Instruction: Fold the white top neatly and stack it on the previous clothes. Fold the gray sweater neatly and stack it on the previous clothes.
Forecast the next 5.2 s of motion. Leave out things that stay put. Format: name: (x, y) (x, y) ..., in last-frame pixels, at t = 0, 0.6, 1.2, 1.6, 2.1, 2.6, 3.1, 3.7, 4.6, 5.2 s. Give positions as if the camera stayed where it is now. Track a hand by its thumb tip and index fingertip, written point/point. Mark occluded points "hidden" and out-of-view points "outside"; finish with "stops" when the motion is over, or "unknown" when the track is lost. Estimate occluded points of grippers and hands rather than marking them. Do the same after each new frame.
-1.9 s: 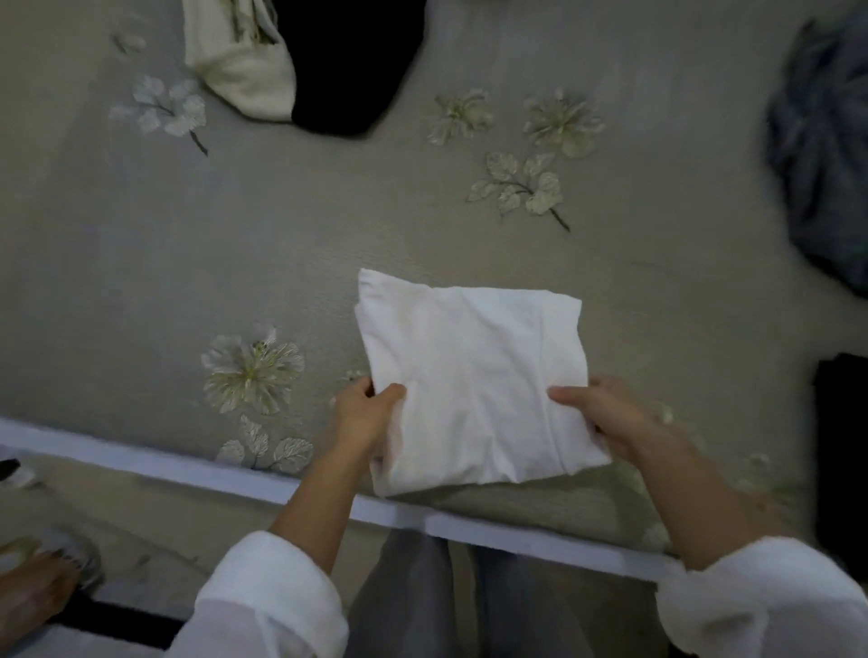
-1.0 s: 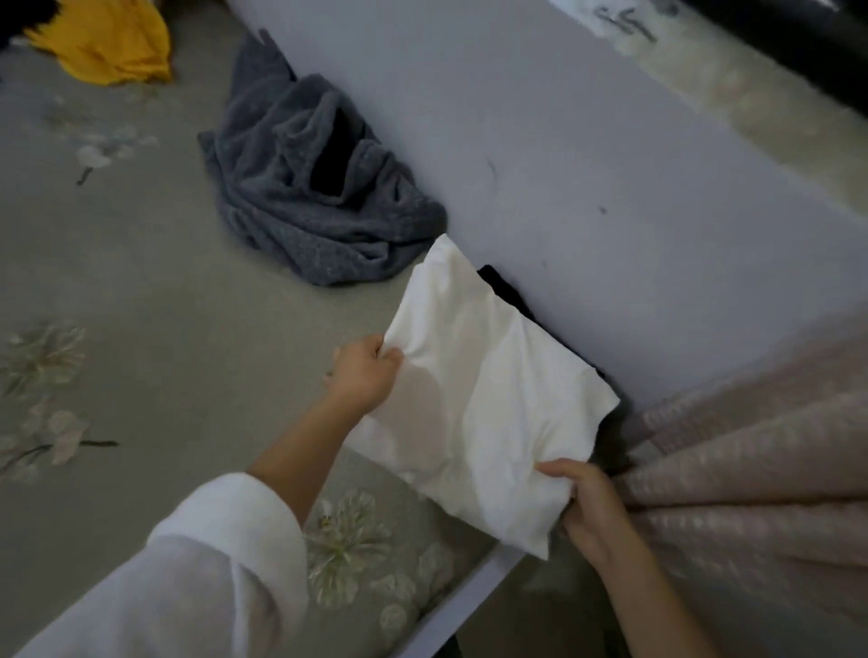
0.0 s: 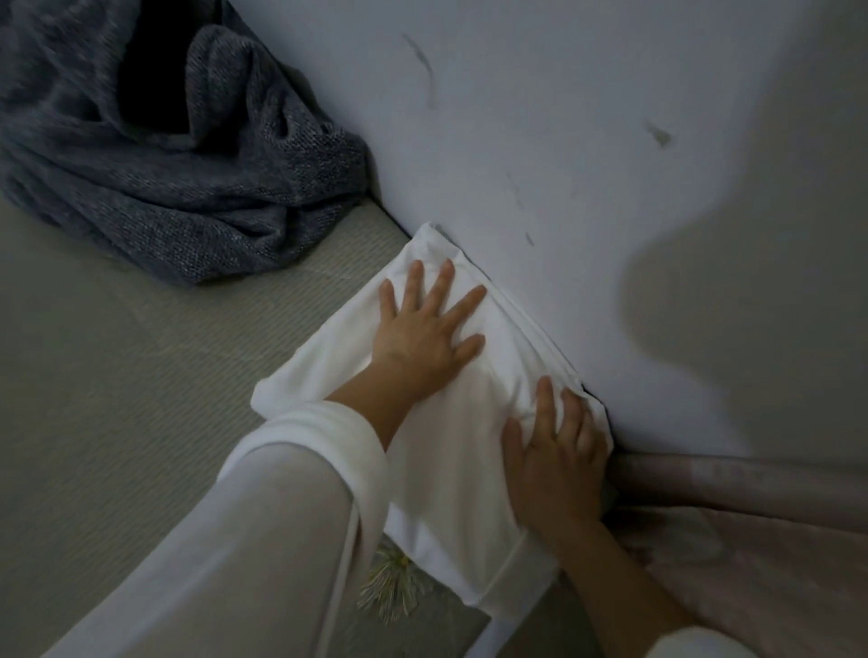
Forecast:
folded white top: (454, 421) (364, 521) stops
gray hooded knit sweater: (176, 142) (176, 142) (176, 142) (197, 115) (82, 271) outside outside outside outside hidden
left hand: (480, 333)/(478, 281) (255, 419)/(254, 357) (0, 495)/outside (4, 497)/outside outside outside outside outside unknown
right hand: (513, 420)/(547, 378) (421, 439)/(456, 397) (153, 352)/(148, 289) (154, 274)/(166, 251) outside outside outside outside unknown

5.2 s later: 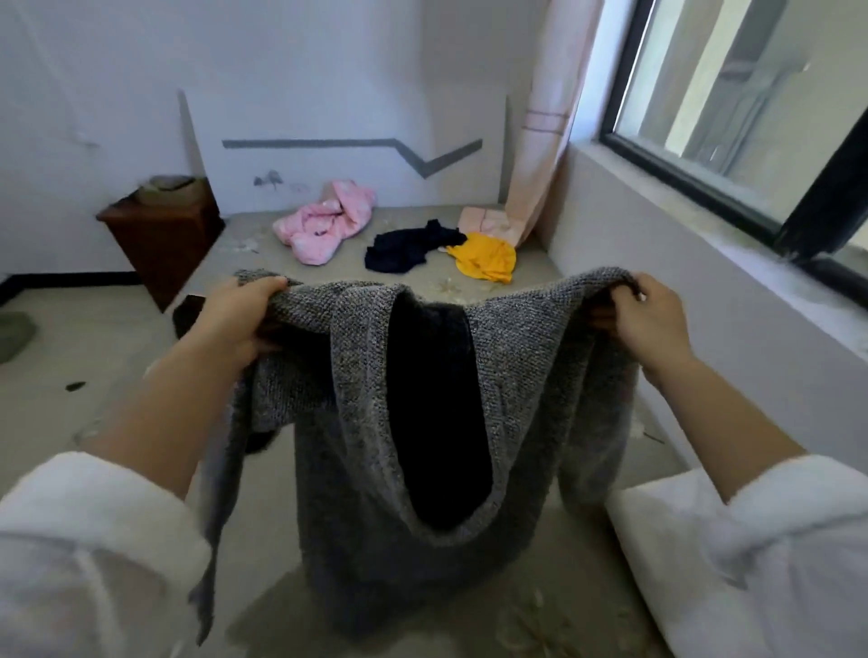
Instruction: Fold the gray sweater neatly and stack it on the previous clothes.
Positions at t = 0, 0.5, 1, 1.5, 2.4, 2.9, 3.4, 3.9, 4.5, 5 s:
gray hooded knit sweater: (434, 434) (412, 281) (387, 476) (389, 501) (397, 503) (400, 523) (400, 519) (397, 502) (405, 498) (408, 527)
left hand: (287, 273)/(282, 274) (220, 204)/(219, 197) (287, 519)/(286, 526) outside/(323, 653) outside outside outside (362, 602)/(385, 610) outside/(397, 606) outside
right hand: (616, 284)/(602, 288) (584, 210)/(572, 216) (519, 486)/(519, 495) (510, 591)/(538, 580) (471, 630)/(470, 631) outside outside (475, 576)/(464, 587) (507, 628)/(508, 585) outside

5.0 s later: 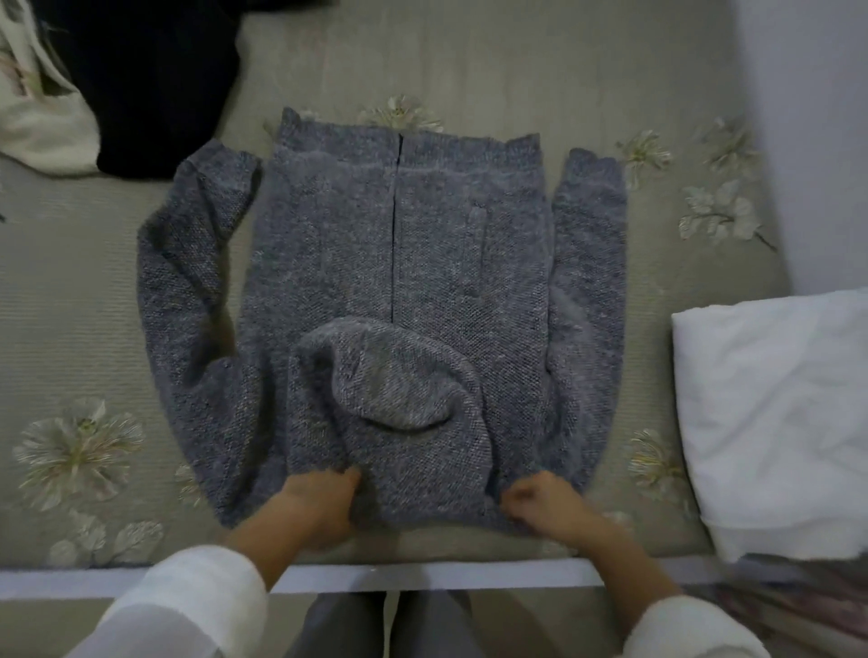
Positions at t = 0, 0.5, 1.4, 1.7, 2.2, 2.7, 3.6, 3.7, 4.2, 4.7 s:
gray hooded knit sweater: (393, 326) (402, 324) (409, 320) (404, 317) (408, 314) (391, 320) (391, 321) (395, 328) (396, 336) (390, 334)
left hand: (353, 517)/(352, 479) (435, 409)/(443, 349) (453, 365)/(425, 317) (473, 368)/(431, 316) (474, 365)/(431, 317) (466, 365)/(423, 317) (535, 419)/(499, 447) (530, 426)/(504, 440) (532, 533)/(527, 525) (405, 417)/(417, 414)
right hand: (508, 507)/(503, 517) (535, 381)/(534, 382) (484, 325)/(485, 309) (601, 313)/(635, 308) (689, 262)/(665, 253) (438, 285)/(438, 256) (544, 349)/(544, 356) (566, 339)/(564, 347) (578, 387)/(584, 384) (456, 360)/(460, 329)

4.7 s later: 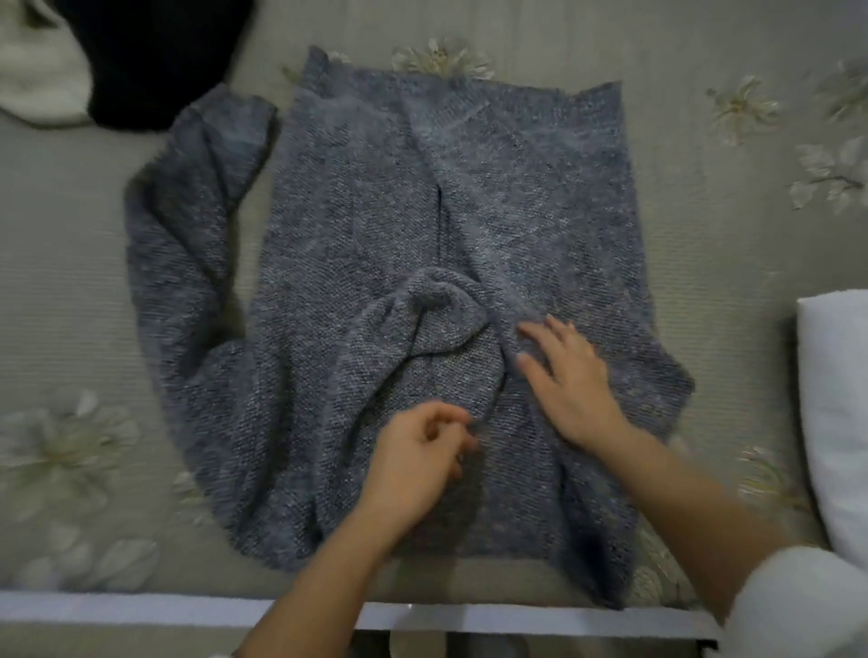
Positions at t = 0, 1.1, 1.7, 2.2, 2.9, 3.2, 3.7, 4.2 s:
gray hooded knit sweater: (434, 319) (370, 285) (341, 283) (403, 292) (406, 297) (406, 289) (426, 306) (434, 313)
left hand: (456, 423)/(472, 421) (70, 287)/(97, 267) outside (322, 434)/(323, 342) (303, 457)/(297, 372) (313, 375)/(309, 314) (348, 399)/(323, 324) (349, 486)/(337, 411)
right hand: (518, 352)/(520, 314) (327, 384)/(329, 328) (317, 386)/(324, 330) (383, 284)/(417, 279) (426, 175)/(430, 170) (430, 188)/(450, 162) (429, 291)/(435, 245) (542, 519)/(581, 450)

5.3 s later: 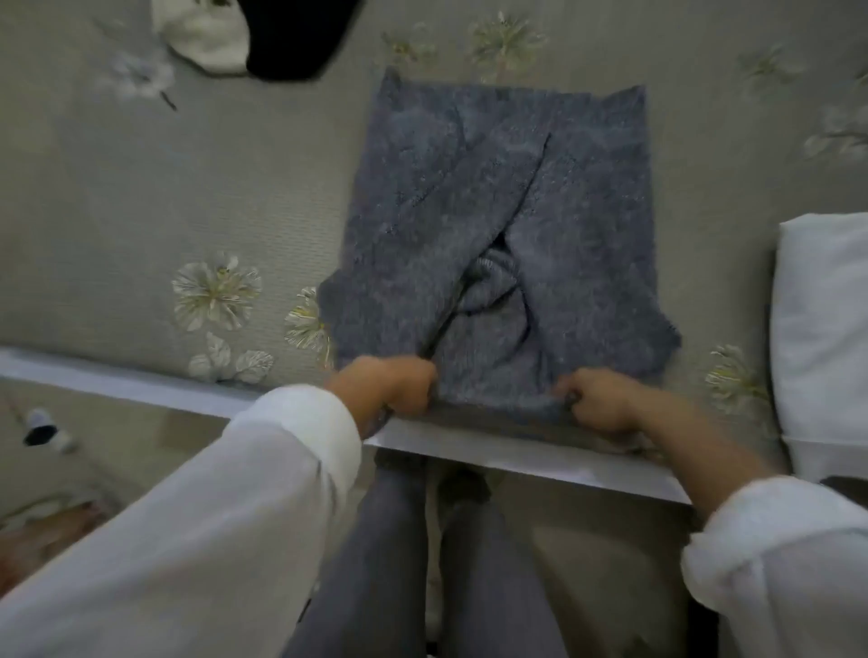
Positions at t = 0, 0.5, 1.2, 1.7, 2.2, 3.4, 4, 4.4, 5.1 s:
gray hooded knit sweater: (499, 258) (494, 279) (493, 220) (500, 222) (498, 219) (505, 205) outside outside outside
left hand: (418, 400)/(419, 400) (396, 333)/(405, 340) (387, 195)/(400, 182) (411, 120)/(416, 109) (497, 207)/(491, 170) (401, 192)/(388, 194) (760, 127)/(772, 125) outside outside
right hand: (578, 404)/(545, 410) (608, 324)/(607, 316) (617, 217)/(621, 192) (598, 151)/(613, 134) (543, 201)/(554, 171) (636, 221)/(638, 220) outside outside outside

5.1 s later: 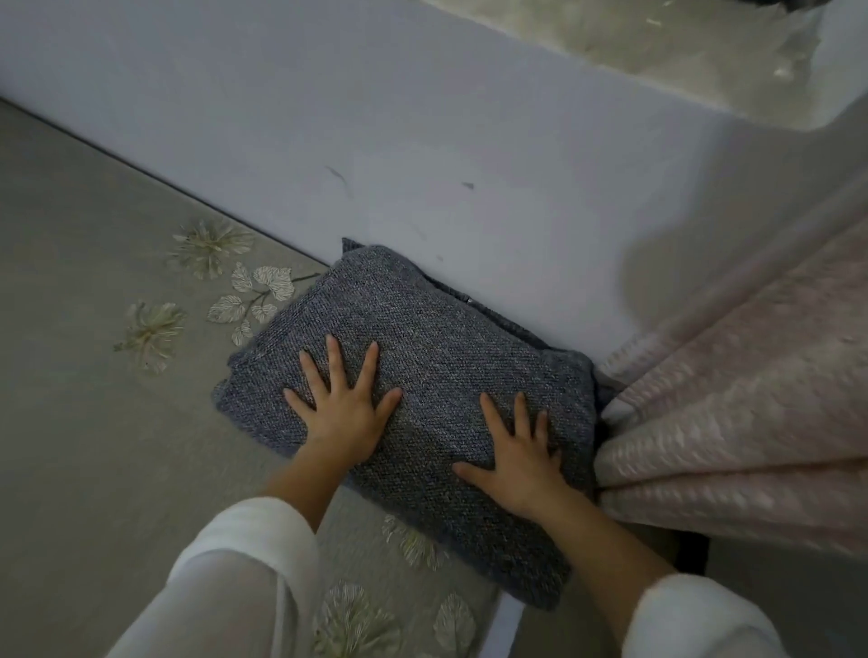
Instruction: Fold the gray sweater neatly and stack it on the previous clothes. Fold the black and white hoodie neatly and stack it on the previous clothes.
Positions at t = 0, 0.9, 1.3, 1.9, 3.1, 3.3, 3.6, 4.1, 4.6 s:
gray hooded knit sweater: (427, 400) (421, 439) stops
left hand: (400, 386)/(372, 341) (370, 572)/(356, 515) outside unknown
right hand: (449, 459)/(484, 388) (440, 558)/(454, 470) outside unknown

